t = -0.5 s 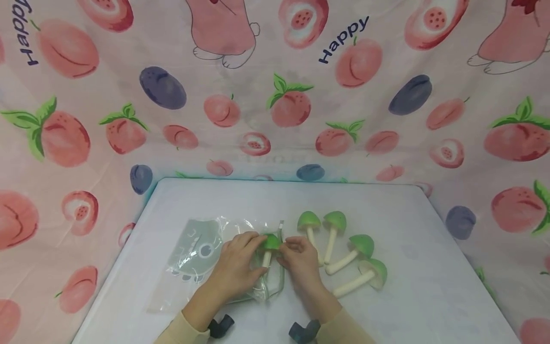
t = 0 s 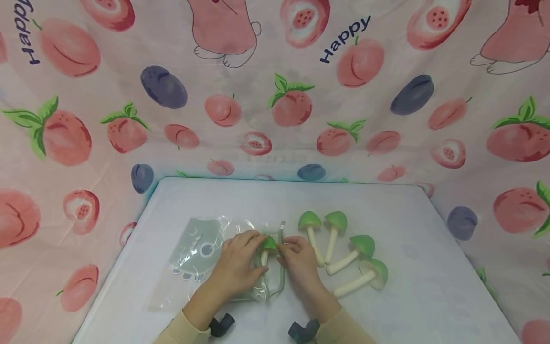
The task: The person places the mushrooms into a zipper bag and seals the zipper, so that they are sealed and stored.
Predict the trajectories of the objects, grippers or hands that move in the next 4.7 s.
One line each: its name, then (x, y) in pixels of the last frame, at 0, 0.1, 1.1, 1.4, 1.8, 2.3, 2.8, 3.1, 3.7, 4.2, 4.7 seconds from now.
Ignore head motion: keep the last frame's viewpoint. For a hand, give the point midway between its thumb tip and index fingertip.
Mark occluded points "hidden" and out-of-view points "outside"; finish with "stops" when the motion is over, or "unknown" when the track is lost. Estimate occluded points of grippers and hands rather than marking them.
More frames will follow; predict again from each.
right hand: (282, 243) (282, 243) (279, 245) (275, 247) (275, 248) (272, 248) (278, 246) (282, 246) (296, 239) (304, 230) (312, 224)

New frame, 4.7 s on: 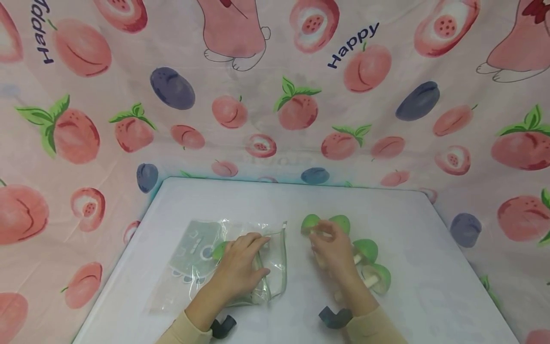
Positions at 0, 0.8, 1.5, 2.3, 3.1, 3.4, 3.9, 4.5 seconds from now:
green-capped toy mushroom: (311, 227) (311, 227) (311, 227) (311, 227) (311, 234) (310, 235) (309, 236) (306, 243)

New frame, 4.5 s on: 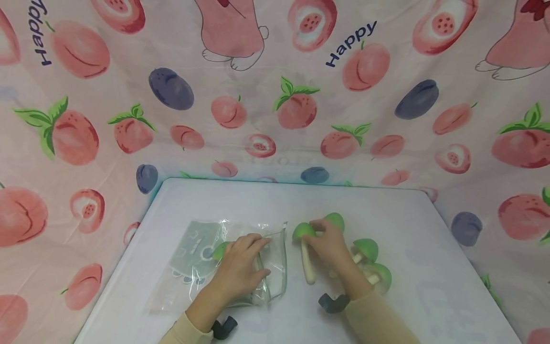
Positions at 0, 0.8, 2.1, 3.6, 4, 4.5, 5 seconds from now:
green-capped toy mushroom: (304, 243) (298, 244) (282, 250) (276, 255) stops
right hand: (309, 228) (305, 231) (291, 241) (283, 246) (285, 243) (286, 247) (289, 245)

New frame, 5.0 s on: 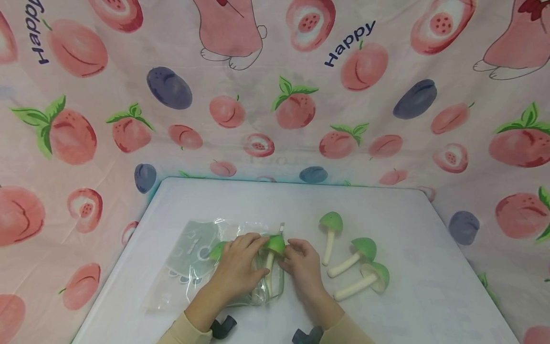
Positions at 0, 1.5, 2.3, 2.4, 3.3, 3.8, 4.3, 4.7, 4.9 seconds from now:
green-capped toy mushroom: (272, 254) (265, 254) (262, 252) (262, 252) hidden hidden hidden hidden hidden
green-capped toy mushroom: (216, 253) (209, 259) (204, 259) (203, 259) (193, 261) stops
right hand: (288, 245) (284, 247) (280, 248) (280, 247) (272, 254) (273, 252) (279, 252) (283, 251) (287, 251)

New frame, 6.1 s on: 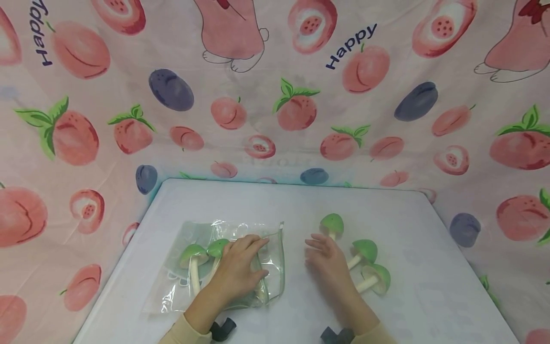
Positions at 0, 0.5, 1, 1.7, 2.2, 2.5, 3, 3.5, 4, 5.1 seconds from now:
right hand: (311, 243) (322, 234) (330, 228) (337, 224) (339, 223) (341, 221) (340, 219) (338, 218) (337, 219) (332, 221)

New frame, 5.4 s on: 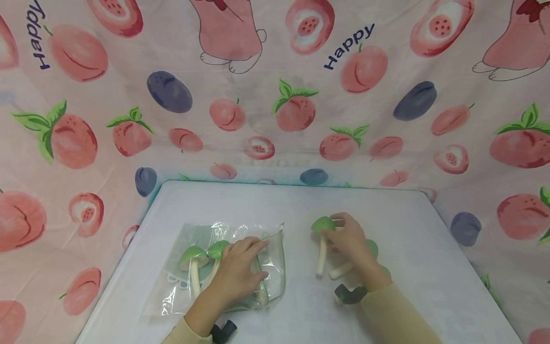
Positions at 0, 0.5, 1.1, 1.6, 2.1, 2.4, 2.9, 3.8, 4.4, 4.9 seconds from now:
green-capped toy mushroom: (323, 237) (315, 240) (307, 243) (299, 244) (294, 245) (290, 247) (286, 249) (281, 253) stops
right hand: (329, 223) (321, 227) (312, 230) (306, 230) (303, 233) (301, 236) (296, 239) (289, 245) stops

